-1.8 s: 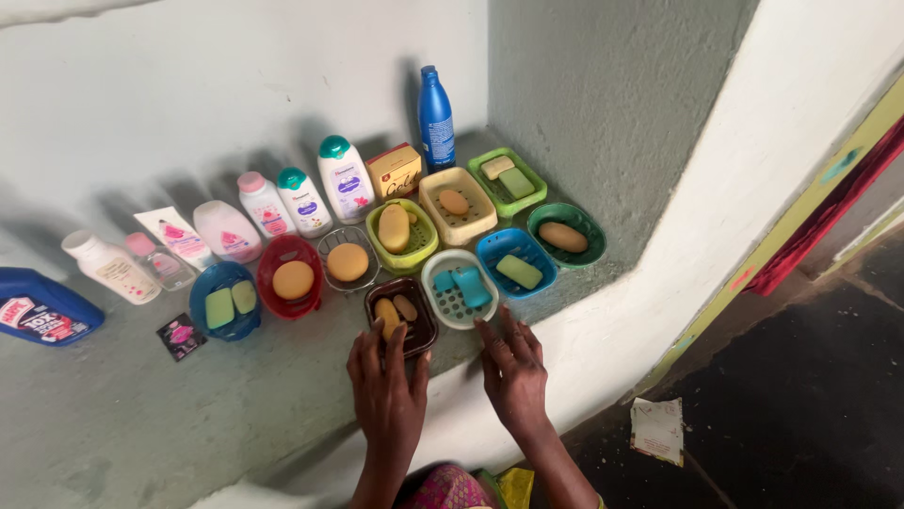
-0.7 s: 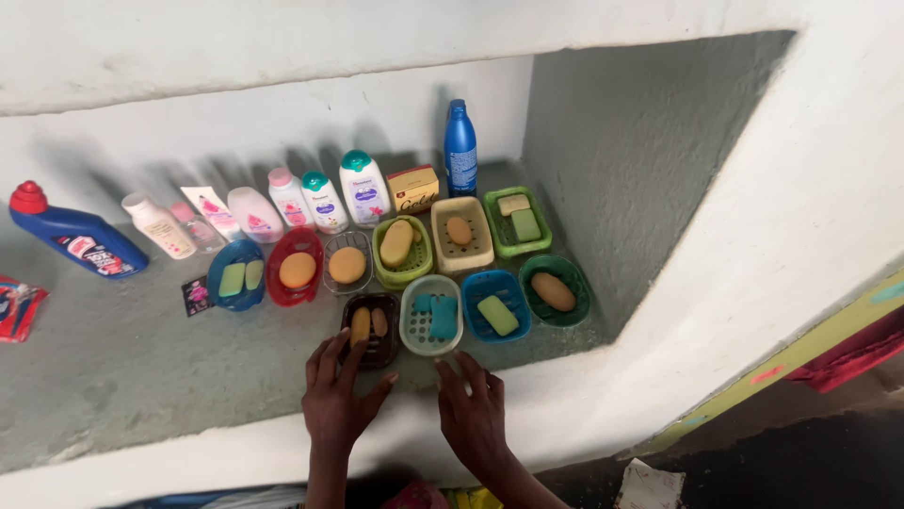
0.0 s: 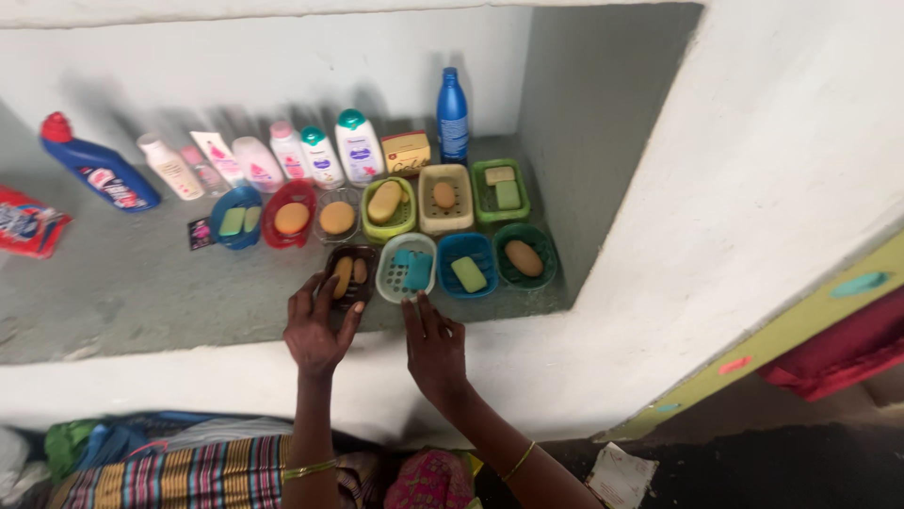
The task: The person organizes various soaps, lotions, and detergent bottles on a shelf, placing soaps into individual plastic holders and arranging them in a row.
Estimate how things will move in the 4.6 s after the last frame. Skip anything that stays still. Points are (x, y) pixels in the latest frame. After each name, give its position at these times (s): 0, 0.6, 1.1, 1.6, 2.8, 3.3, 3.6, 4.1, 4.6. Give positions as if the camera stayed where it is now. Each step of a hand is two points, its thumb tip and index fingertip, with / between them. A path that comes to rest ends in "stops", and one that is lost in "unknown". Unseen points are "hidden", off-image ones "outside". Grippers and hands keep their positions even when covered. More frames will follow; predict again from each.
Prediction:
dark brown soap dish: (350, 276) (350, 276) (350, 276) (350, 276) (289, 281) (218, 283) (209, 280) (206, 276) (205, 272)
white soap dish with blue soap: (407, 269) (407, 269) (407, 269) (407, 269) (345, 283) (275, 282) (267, 276) stops
left hand: (360, 302)/(334, 276) (361, 306)/(333, 280) (357, 306)/(330, 275) (354, 309)/(331, 277) (294, 319)/(293, 305) (220, 321)/(221, 305) (217, 315)/(218, 300) (217, 313)/(216, 298) (233, 314)/(220, 285)
right hand: (416, 331)/(409, 302) (413, 333)/(409, 304) (407, 340)/(401, 307) (399, 322)/(394, 292) (361, 328)/(341, 316) (298, 325)/(268, 313) (290, 323)/(258, 308) (285, 317)/(255, 305) (298, 323)/(278, 304)

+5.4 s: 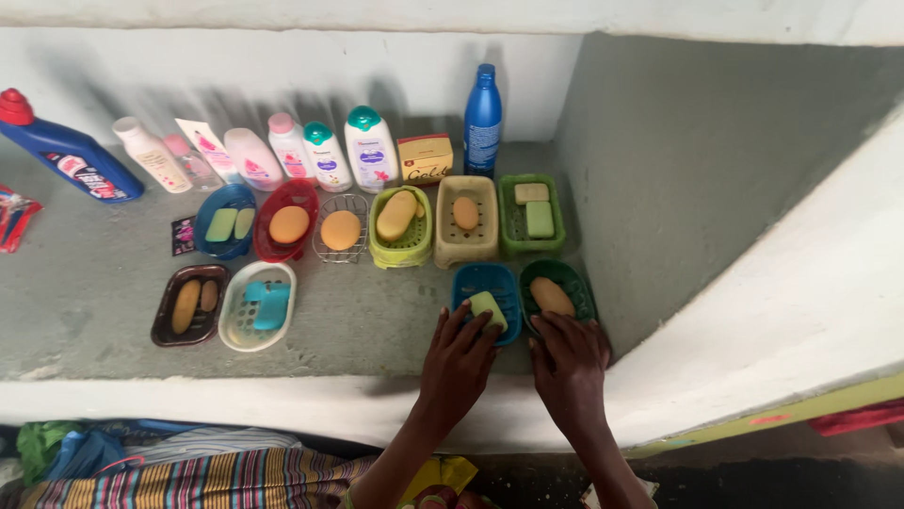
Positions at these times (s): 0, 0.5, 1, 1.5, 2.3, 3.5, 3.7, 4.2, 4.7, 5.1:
blue soap dish with one green soap: (486, 303) (381, 312) (335, 311) stops
dark green soap dish: (557, 298) (561, 302) (508, 310) (403, 305) (403, 302) stops
left hand: (495, 349)/(498, 327) (394, 355)/(400, 339) (352, 351)/(355, 335) (369, 356)/(355, 332) (349, 352)/(355, 330) (294, 356)/(290, 332) (285, 352)/(275, 329) (273, 352)/(272, 330) stops
right hand: (536, 344)/(537, 320) (546, 344)/(543, 322) (505, 357)/(505, 342) (392, 349)/(385, 330) (418, 353)/(399, 336) (372, 376)/(360, 350) (340, 386)/(325, 364) (339, 363)/(313, 342) stops

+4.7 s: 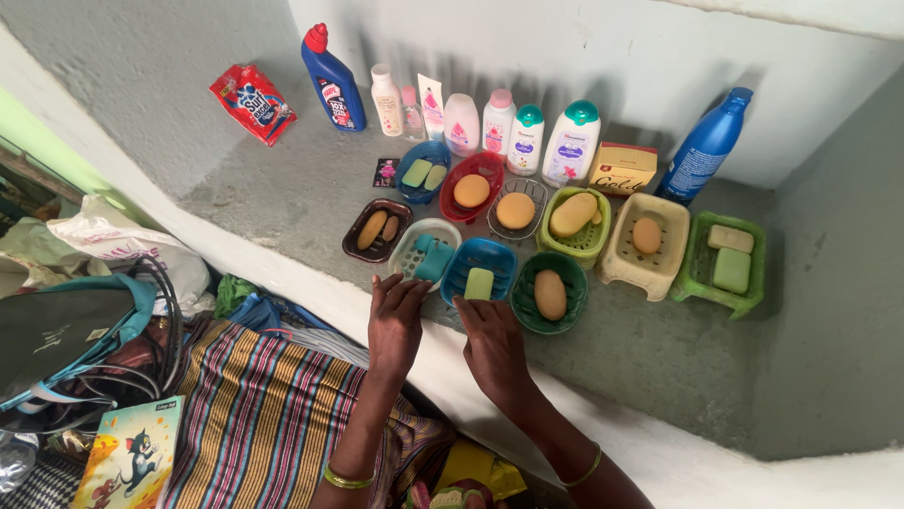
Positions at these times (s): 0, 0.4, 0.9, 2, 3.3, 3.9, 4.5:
left hand: (421, 298)/(426, 281) (422, 298)/(427, 280) (491, 327)/(493, 300) (510, 325)/(517, 294) (663, 296)/(680, 264) (666, 291)/(682, 263) (622, 314)/(661, 284)
right hand: (476, 332)/(458, 298) (474, 330)/(456, 299) (528, 346)/(526, 319) (549, 358)/(540, 333) (706, 309)/(712, 286) (709, 309)/(708, 285) (696, 315)/(710, 284)

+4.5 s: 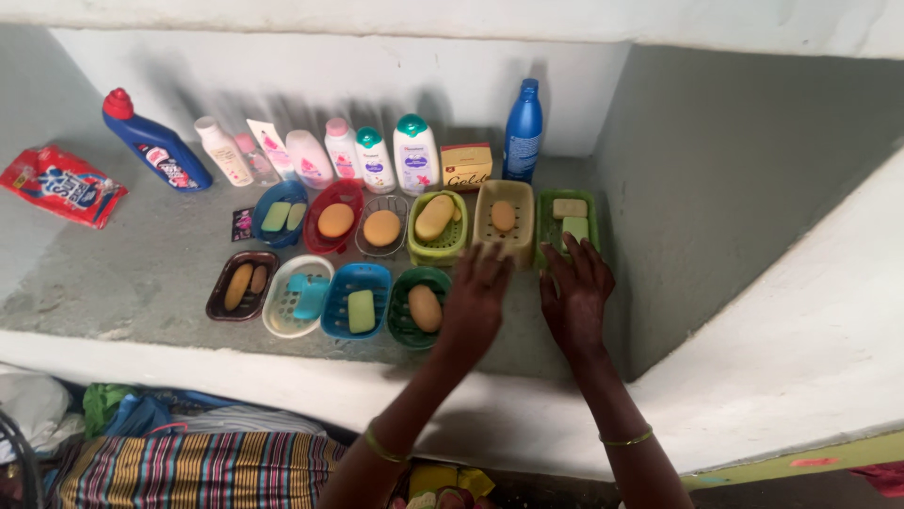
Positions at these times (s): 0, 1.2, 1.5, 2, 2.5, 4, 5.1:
left hand: (487, 295)/(507, 259) (398, 250)/(398, 248) (398, 254)/(398, 250) (394, 253)/(401, 251) (397, 246)/(406, 244) (279, 250)/(277, 229) (273, 242)/(289, 227)
right hand: (546, 277)/(546, 247) (450, 260)/(435, 245) (451, 259)/(434, 243) (455, 260)/(434, 243) (457, 260)/(436, 243) (443, 245)/(432, 230) (316, 257)/(317, 251)

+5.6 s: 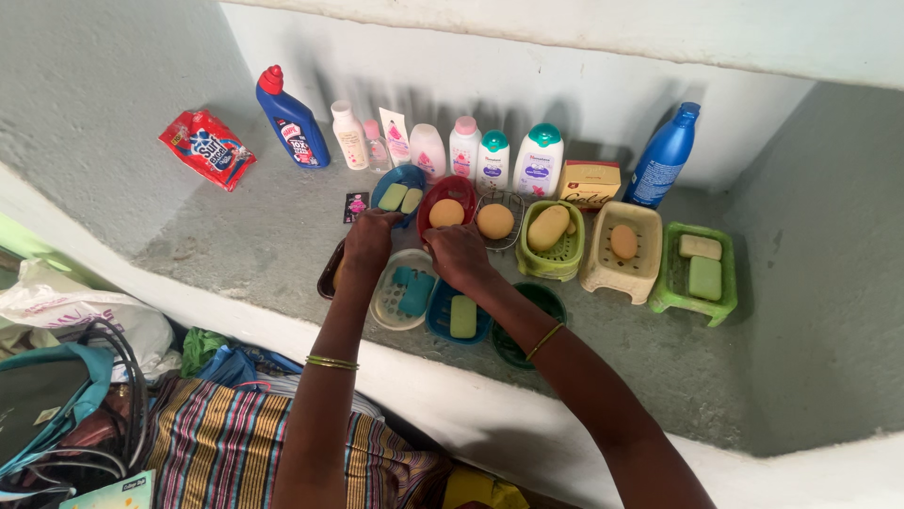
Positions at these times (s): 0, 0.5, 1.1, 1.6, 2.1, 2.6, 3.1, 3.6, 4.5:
left hand: (385, 225)/(401, 214) (385, 227)/(401, 214) (389, 247)/(399, 223) (513, 350)/(521, 329) (524, 377)/(500, 348) (510, 384)/(501, 365) (514, 388)/(508, 369) (510, 383)/(503, 361) (477, 349)/(484, 324)
right hand: (426, 248)/(427, 243) (425, 247)/(428, 243) (440, 264)/(434, 248) (542, 320)/(534, 297) (532, 368)/(531, 340) (527, 378)/(521, 361) (526, 385)/(526, 353) (530, 375)/(525, 353) (534, 371)/(522, 352)

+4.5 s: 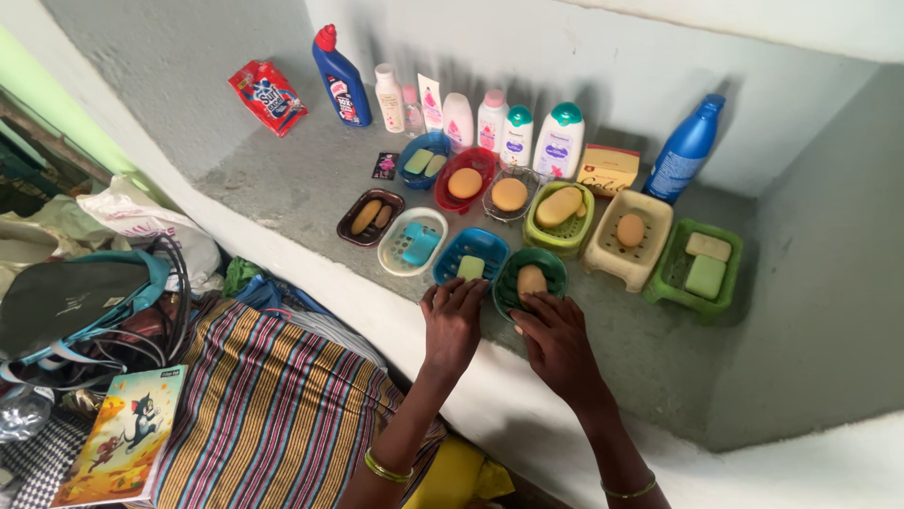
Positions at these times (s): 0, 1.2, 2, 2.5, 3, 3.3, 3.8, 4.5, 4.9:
dark brown soap dish: (370, 218) (370, 218) (376, 214) (371, 209) (363, 204) (355, 201) (349, 199) stops
white soap dish with blue soap: (412, 242) (412, 242) (418, 237) (417, 237) (403, 232) (393, 231) (392, 221) stops
left hand: (474, 304)/(484, 281) (458, 308)/(474, 274) (380, 246)/(381, 230) (375, 240)/(377, 226) (368, 234)/(370, 222) (363, 230)/(364, 218) (355, 233)/(361, 216) (349, 235)/(353, 206) (422, 269)/(416, 235)
right hand: (524, 331)/(515, 312) (513, 339)/(510, 316) (394, 292)/(391, 261) (401, 275)/(388, 251) (394, 272)/(382, 249) (387, 271)/(373, 251) (380, 257)/(369, 236) (377, 258)/(372, 236) (429, 331)/(424, 303)

